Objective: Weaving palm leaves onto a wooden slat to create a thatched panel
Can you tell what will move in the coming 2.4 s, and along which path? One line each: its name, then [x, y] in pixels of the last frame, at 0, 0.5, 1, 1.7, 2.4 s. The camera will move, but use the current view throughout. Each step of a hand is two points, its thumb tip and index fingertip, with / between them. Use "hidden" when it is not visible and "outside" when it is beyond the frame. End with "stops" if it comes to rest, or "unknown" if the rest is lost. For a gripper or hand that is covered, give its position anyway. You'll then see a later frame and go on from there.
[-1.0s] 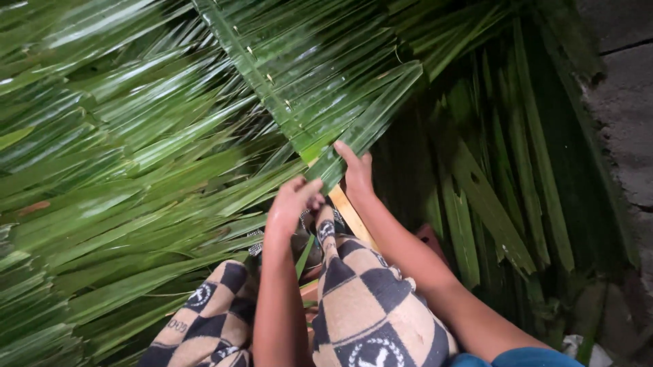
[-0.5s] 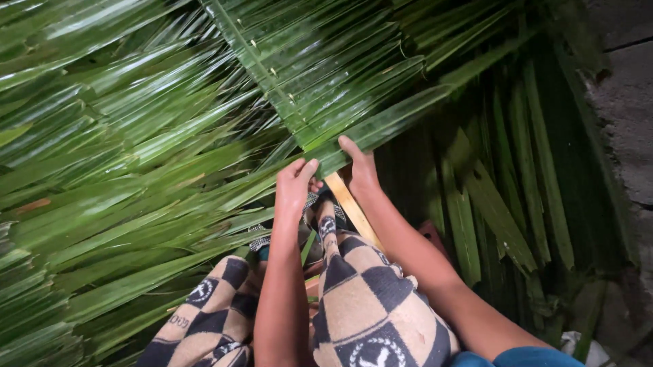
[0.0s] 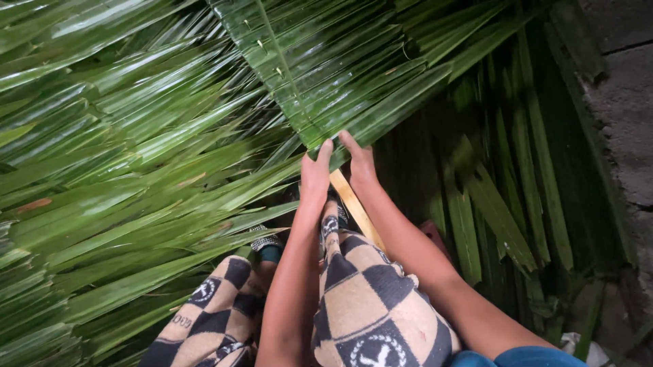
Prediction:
folded dark green palm leaf: [388, 112] [394, 141] [393, 155] [410, 146] [394, 133]
light green palm leaf: hidden [371, 105] [371, 105] [397, 103] [411, 111]
left hand: [325, 144]/[323, 138] [313, 151]/[312, 154] [328, 166]/[322, 175] [325, 144]/[333, 151] [326, 181]/[326, 154]
right hand: [338, 129]/[347, 124] [339, 153]/[349, 142] [351, 162]/[360, 150] [351, 164]/[357, 148] [354, 141]/[360, 140]

